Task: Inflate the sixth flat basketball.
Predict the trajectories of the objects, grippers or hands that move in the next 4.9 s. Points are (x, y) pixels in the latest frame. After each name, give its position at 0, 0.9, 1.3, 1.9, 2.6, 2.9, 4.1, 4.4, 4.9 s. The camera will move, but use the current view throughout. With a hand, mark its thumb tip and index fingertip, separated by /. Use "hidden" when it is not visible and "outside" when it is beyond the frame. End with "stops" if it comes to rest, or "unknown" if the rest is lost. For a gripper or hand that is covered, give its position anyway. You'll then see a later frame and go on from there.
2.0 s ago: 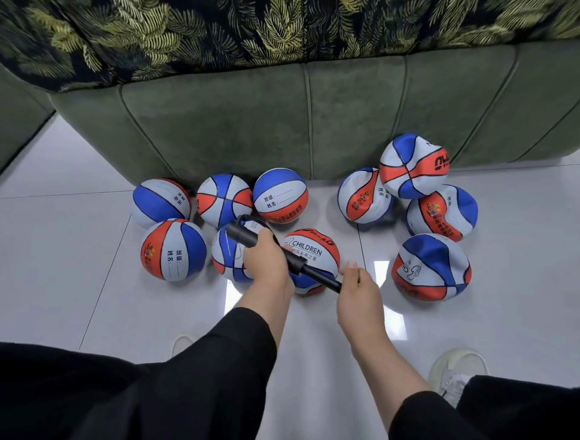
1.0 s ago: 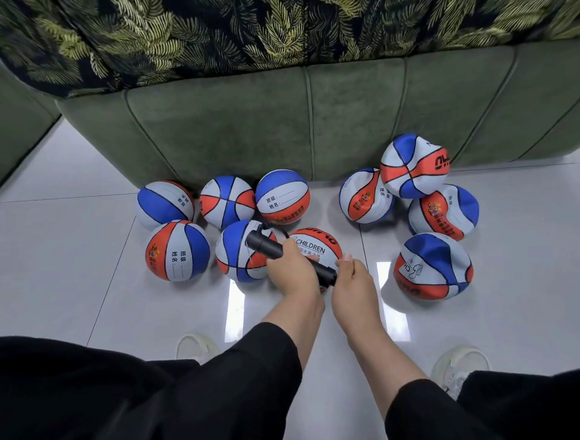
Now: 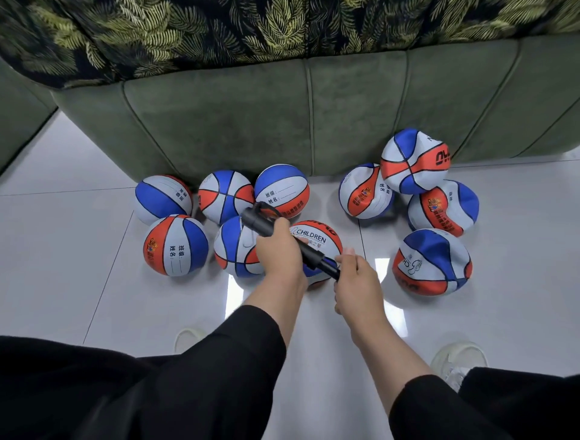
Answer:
left hand: (287, 224)/(289, 227) (280, 225)/(282, 229) (277, 231)/(282, 234) (269, 222)/(274, 224) (288, 222)/(291, 225) (275, 225)/(281, 229) (290, 228)/(293, 232) (276, 218)/(279, 222) (291, 230)/(294, 233)
right hand: (350, 247)/(332, 262) (356, 247)/(338, 262) (353, 243)/(338, 260) (366, 242)/(350, 261) (351, 240)/(334, 258) (358, 247)/(341, 261) (345, 241)/(328, 254) (359, 247)/(343, 264) (345, 242)/(329, 256)

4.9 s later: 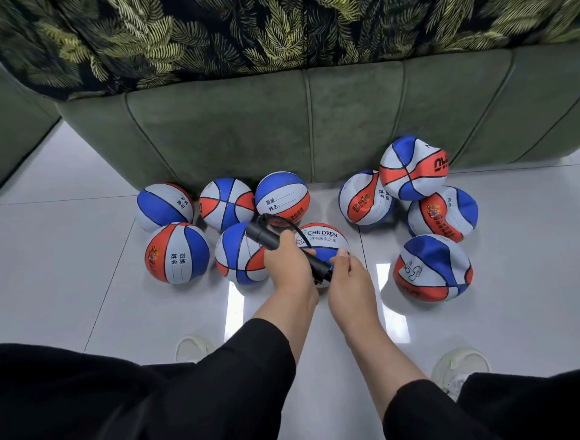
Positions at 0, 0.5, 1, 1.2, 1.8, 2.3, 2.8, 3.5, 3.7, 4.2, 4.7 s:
left hand: (291, 238)/(295, 241) (280, 229)/(286, 235) (287, 229)/(290, 232) (265, 222)/(268, 227) (290, 234)/(294, 237) (265, 225)/(270, 229) (294, 236)/(299, 239) (281, 226)/(285, 231) (297, 234)/(300, 236) (266, 219)/(271, 226) (297, 233)/(302, 235)
right hand: (345, 249)/(329, 263) (359, 251)/(344, 266) (347, 249)/(331, 266) (358, 254)/(343, 270) (346, 246)/(330, 259) (366, 255)/(350, 269) (349, 248)/(334, 265) (358, 250)/(343, 264) (350, 244)/(334, 263) (356, 251)/(341, 272) (342, 246)/(329, 266)

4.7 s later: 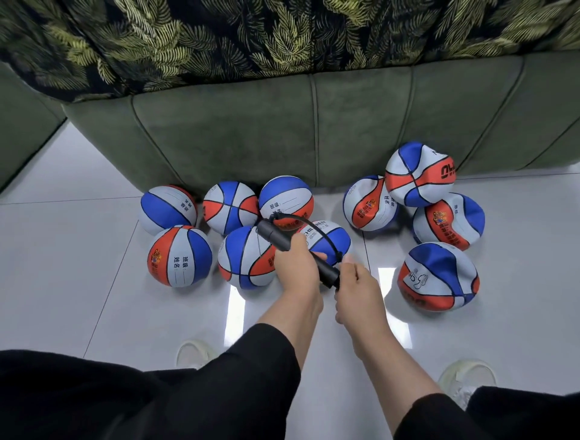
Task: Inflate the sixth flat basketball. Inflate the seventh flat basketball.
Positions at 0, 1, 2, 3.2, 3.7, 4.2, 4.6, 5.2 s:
black hand pump with hose: (300, 254) (377, 221) (343, 220) (364, 219) (376, 237) (376, 226) (429, 136) (475, 122)
red, white and blue basketball: (322, 250) (338, 246) (317, 235) (313, 256) (313, 246) (314, 249) (310, 243) (310, 243)
left hand: (302, 240)/(306, 242) (345, 271)/(342, 235) (330, 264)/(315, 216) (328, 272)/(309, 227) (326, 248)/(314, 223) (336, 228)/(326, 212) (372, 188)/(365, 178) (431, 156)/(400, 167)
right hand: (347, 254)/(334, 275) (370, 238)/(373, 242) (333, 242)/(337, 240) (348, 241)/(352, 242) (359, 258)/(363, 259) (361, 247)/(365, 248) (413, 167)/(422, 167) (464, 151)/(474, 148)

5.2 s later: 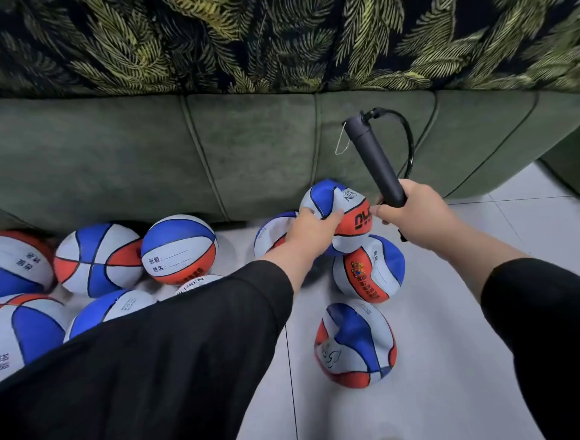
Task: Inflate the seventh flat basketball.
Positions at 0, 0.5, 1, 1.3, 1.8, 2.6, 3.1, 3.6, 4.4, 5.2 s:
black hand pump with hose: (382, 174) (386, 173) (391, 161) (384, 123) (240, 60) (374, 14) outside hidden hidden (309, 11)
flat red, white and blue basketball: (336, 216) (336, 214) (337, 213) (319, 208) (177, 218) (167, 277) (176, 242) (157, 189) (177, 209) (171, 212)
left hand: (340, 207)/(310, 213) (354, 196)/(297, 201) (337, 195)/(291, 199) (305, 201)/(265, 187) (96, 206)/(83, 171) (32, 314)/(109, 213) (118, 204)/(116, 169) outside/(105, 158) (54, 171)/(85, 160) (101, 214)/(125, 188)
right hand: (372, 208)/(383, 206) (374, 204)/(383, 201) (376, 195)/(384, 192) (353, 168)/(357, 164) (167, 177)/(177, 168) (192, 116)/(210, 129) (137, 140)/(146, 130) (213, 175)/(216, 156) (194, 142)/(200, 126) (174, 181)/(174, 171)

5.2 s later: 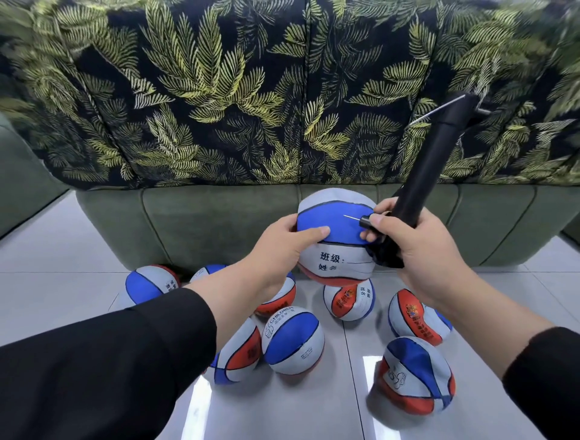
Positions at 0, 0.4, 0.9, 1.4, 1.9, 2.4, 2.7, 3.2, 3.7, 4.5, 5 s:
black hand pump with hose: (422, 179) (420, 174) (444, 179) (419, 180) (428, 177) (428, 180) (437, 172) (424, 159) (415, 169) (420, 172) (410, 170)
flat red, white and blue basketball: (337, 237) (329, 231) (340, 231) (324, 227) (327, 217) (321, 217) (309, 210) (315, 213) (310, 213) (321, 238) (329, 256)
left hand: (329, 230)/(325, 224) (326, 232)/(308, 213) (305, 218)/(319, 200) (286, 209)/(284, 192) (299, 203)/(272, 215) (299, 205)/(296, 214) (289, 204)/(265, 199) (277, 198)/(277, 209) (300, 209)/(270, 192) (322, 238)/(276, 184) (327, 262)/(318, 226)
right hand: (372, 216)/(377, 212) (368, 206)/(374, 203) (393, 200)/(402, 200) (365, 207)/(372, 206) (373, 200)/(380, 201) (374, 204)/(380, 203) (379, 200)/(389, 195) (363, 202)/(369, 197) (359, 208)/(368, 204) (365, 213)/(370, 206) (364, 213)/(370, 206)

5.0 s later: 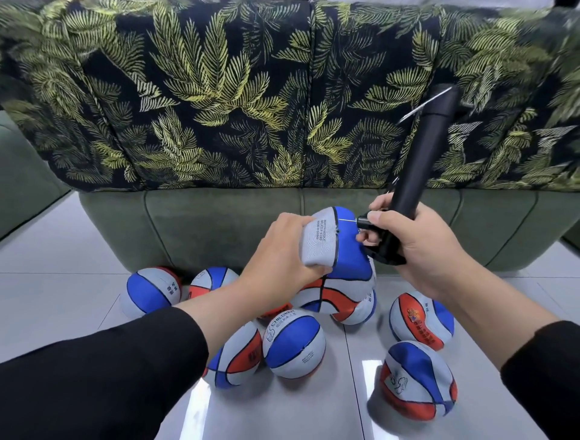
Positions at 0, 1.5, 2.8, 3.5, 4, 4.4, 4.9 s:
black hand pump with hose: (414, 175) (389, 190) (362, 206) (382, 187) (380, 189) (367, 201) (374, 234)
flat red, white and blue basketball: (333, 259) (330, 276) (326, 268) (323, 267) (324, 250) (324, 251) (304, 308)
left hand: (330, 265)/(321, 230) (328, 274)/(319, 235) (338, 265)/(320, 253) (324, 258)/(310, 237) (308, 248)/(310, 258) (306, 247)/(312, 261) (311, 288)/(290, 284)
right hand: (368, 218)/(374, 210) (356, 234)/(365, 234) (344, 251)/(353, 255) (350, 229)/(361, 233) (350, 231)/(364, 240) (346, 247)/(361, 255) (349, 250)/(365, 257)

